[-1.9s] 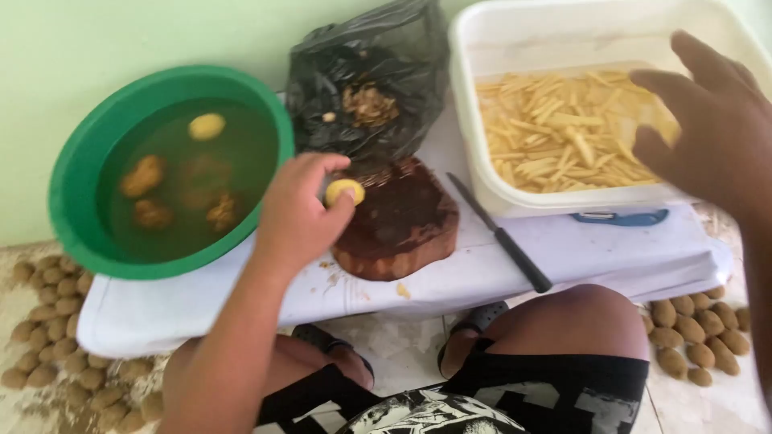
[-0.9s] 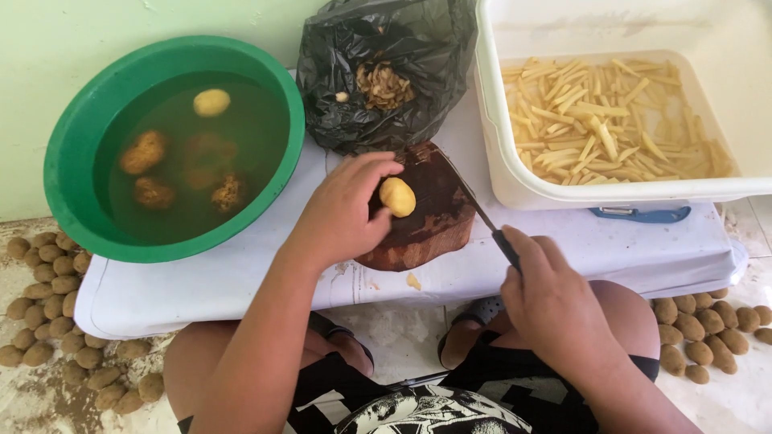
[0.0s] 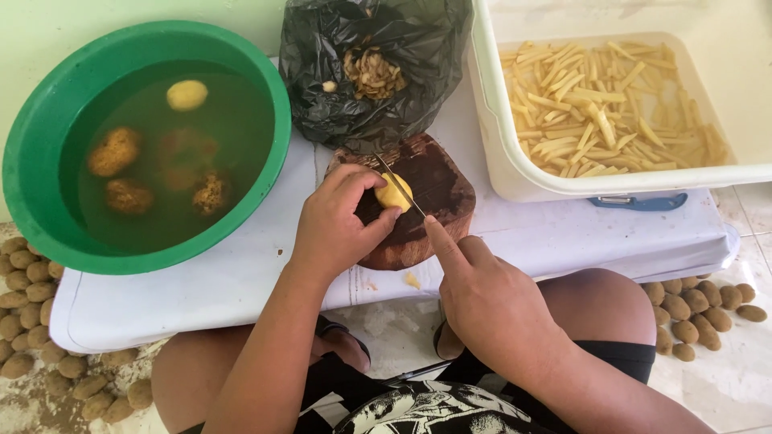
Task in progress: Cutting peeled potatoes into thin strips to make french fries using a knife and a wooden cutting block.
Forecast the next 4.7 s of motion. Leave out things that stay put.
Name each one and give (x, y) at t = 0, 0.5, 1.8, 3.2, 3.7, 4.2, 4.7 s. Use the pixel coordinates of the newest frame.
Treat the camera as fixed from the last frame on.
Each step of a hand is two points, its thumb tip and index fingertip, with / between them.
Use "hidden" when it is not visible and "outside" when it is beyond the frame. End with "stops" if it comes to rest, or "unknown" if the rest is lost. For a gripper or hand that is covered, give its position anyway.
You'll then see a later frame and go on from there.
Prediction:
black-handled kitchen knife: (419, 210) (418, 212) (424, 224) (415, 224) (412, 229) stops
peeled potato: (393, 193) (393, 193) (378, 199) (379, 203) stops
left hand: (394, 214)/(381, 186) (393, 214)/(380, 186) (380, 219)/(377, 184) (376, 223)/(366, 198) (378, 225)/(370, 194) stops
right hand: (450, 282)/(436, 218) (451, 281)/(435, 219) (452, 272)/(439, 225) (442, 291)/(435, 234) (444, 295)/(428, 237) (441, 299)/(429, 235) (438, 301)/(423, 242)

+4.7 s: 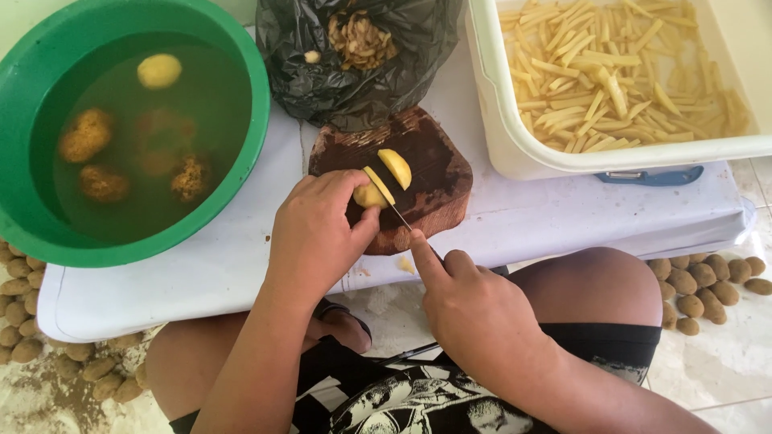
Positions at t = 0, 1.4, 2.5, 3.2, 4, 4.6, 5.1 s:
black-handled kitchen knife: (405, 223) (403, 226) (401, 228) (401, 231) (400, 233) (399, 237) (432, 249)
left hand: (367, 213)/(364, 181) (366, 208)/(359, 186) (362, 206)/(351, 194) (361, 206)/(354, 195) (357, 211)/(352, 201) (354, 207)/(351, 202) (346, 199)/(351, 186)
right hand: (436, 293)/(420, 232) (436, 293)/(419, 232) (434, 295)/(421, 234) (429, 287)/(421, 233) (429, 296)/(417, 233) (429, 302)/(419, 237) (472, 306)/(452, 248)

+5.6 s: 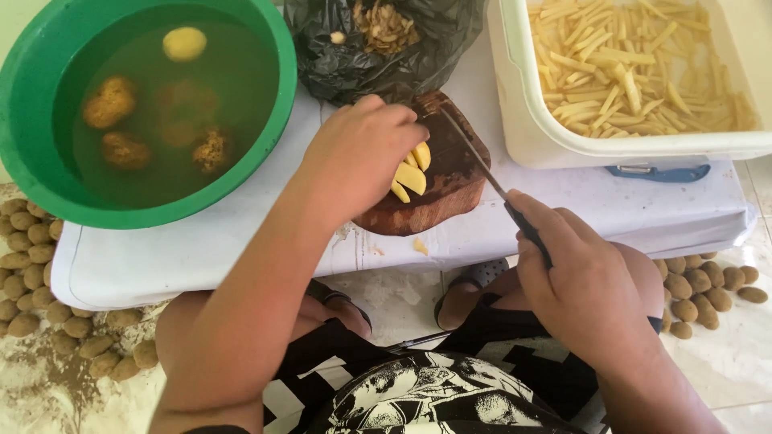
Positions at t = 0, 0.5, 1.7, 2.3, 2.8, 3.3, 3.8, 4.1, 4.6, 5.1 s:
black-handled kitchen knife: (498, 189) (480, 145) (466, 183) (449, 186) (445, 186) (453, 185) (464, 196) (472, 202) (450, 187) (447, 186)
rounded potato end piece: (422, 154) (422, 149) (449, 128) stops
left hand: (391, 153)/(415, 139) (394, 144)/(396, 130) (401, 155)/(397, 154) (403, 159)/(397, 148) (401, 159)/(399, 146) (401, 157)/(399, 147) (401, 156)/(399, 146) stops
right hand: (529, 248)/(517, 197) (489, 204)/(504, 148) (495, 213)/(481, 183) (470, 241)/(469, 189) (473, 258)/(465, 189) (475, 232)/(471, 184) (495, 256)/(490, 201) (500, 253)/(496, 207) (475, 241)/(469, 189) (475, 242)/(466, 190)

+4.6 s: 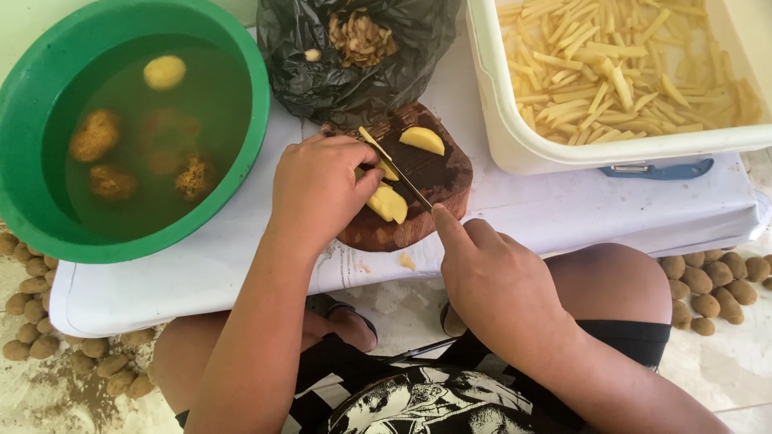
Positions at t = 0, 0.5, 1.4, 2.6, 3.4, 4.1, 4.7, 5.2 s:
black-handled kitchen knife: (426, 204) (423, 202) (426, 204) (470, 216) (509, 230) (506, 226) (498, 237) (500, 238)
potato slice cut into strips: (384, 163) (381, 163) (380, 161) (400, 158) (411, 173) (416, 180) (578, 47) hidden
left hand: (374, 174)/(366, 167) (371, 172)/(367, 163) (371, 172)/(363, 173) (372, 169)/(382, 143) (382, 172)/(388, 165) (390, 172)/(390, 174) (542, 50)/(568, 10) (392, 134)/(405, 107)
right hand: (457, 257)/(445, 204) (457, 257)/(443, 206) (454, 252)/(447, 202) (512, 262)/(483, 220) (548, 271)/(545, 235) (538, 270)/(533, 232) (532, 279)/(529, 243) (530, 279)/(531, 248)

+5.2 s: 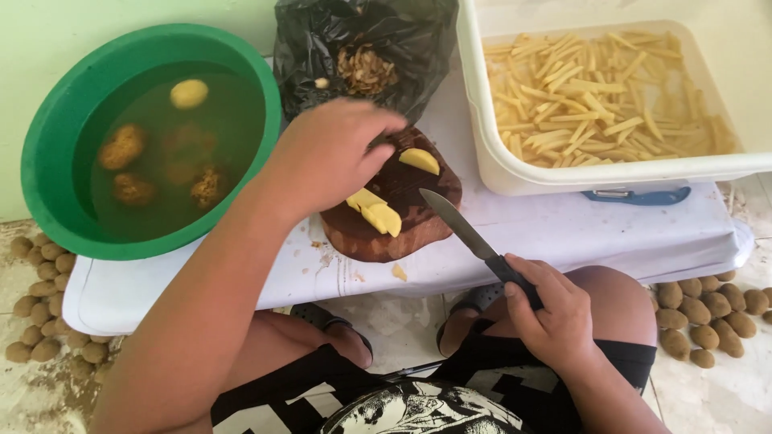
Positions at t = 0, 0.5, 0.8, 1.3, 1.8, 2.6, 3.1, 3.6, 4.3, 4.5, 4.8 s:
black-handled kitchen knife: (484, 250) (480, 248) (479, 248) (484, 245) (460, 218) (415, 214) stops
potato slice cut into strips: (385, 218) (385, 218) (384, 220) (397, 177) (382, 183) stops
left hand: (382, 149)/(395, 125) (353, 224)/(381, 195) (372, 223)/(379, 217) (387, 175)/(392, 172) (379, 203)/(376, 179) (388, 201)/(380, 185) stops
right hand: (511, 290)/(512, 259) (506, 284)/(509, 258) (506, 284)/(510, 258) (508, 282)/(512, 254) (484, 270)/(480, 227) (442, 273)/(428, 222) (453, 274)/(434, 220) (451, 270)/(434, 219) (446, 270)/(427, 222) (439, 274)/(427, 223) (448, 275)/(432, 221)

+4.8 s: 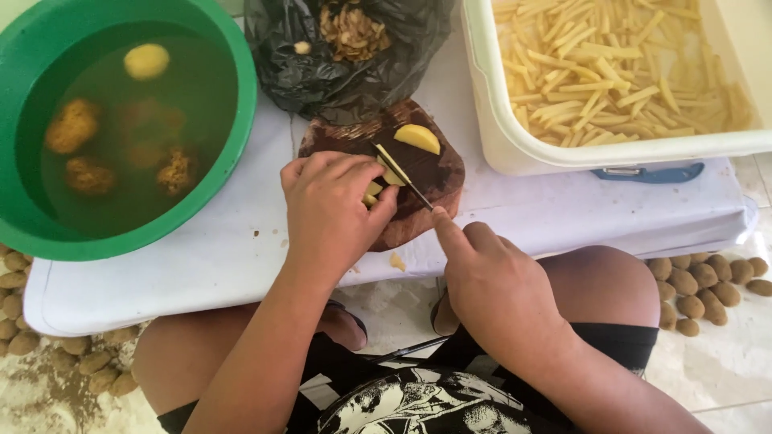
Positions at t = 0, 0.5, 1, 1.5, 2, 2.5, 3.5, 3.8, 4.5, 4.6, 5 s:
black-handled kitchen knife: (426, 203) (437, 214) (431, 202) (422, 204) (433, 214) (466, 223) (469, 224) (483, 219) (482, 231) (483, 226) (479, 219)
potato slice cut into strips: (392, 170) (390, 168) (392, 166) (388, 168) (396, 167) (417, 178) (431, 201) (435, 186) hidden hidden hidden
left hand: (389, 185)/(382, 172) (387, 179)/(381, 171) (388, 182)/(383, 170) (388, 183)/(381, 173) (387, 180)/(381, 173) (382, 185)/(386, 163) (412, 208)/(429, 194) (409, 199)/(427, 195) (513, 57)/(571, 27) (470, 79)/(510, 40) (341, 210)/(365, 182)
right hand: (461, 268)/(444, 209) (471, 271)/(459, 222) (465, 260)/(450, 210) (465, 262)/(441, 210) (463, 264)/(457, 218) (512, 273)/(494, 235) (513, 272)/(497, 236) (529, 264)/(508, 232) (526, 277)/(509, 245) (528, 272)/(511, 241) (517, 267)/(510, 234)

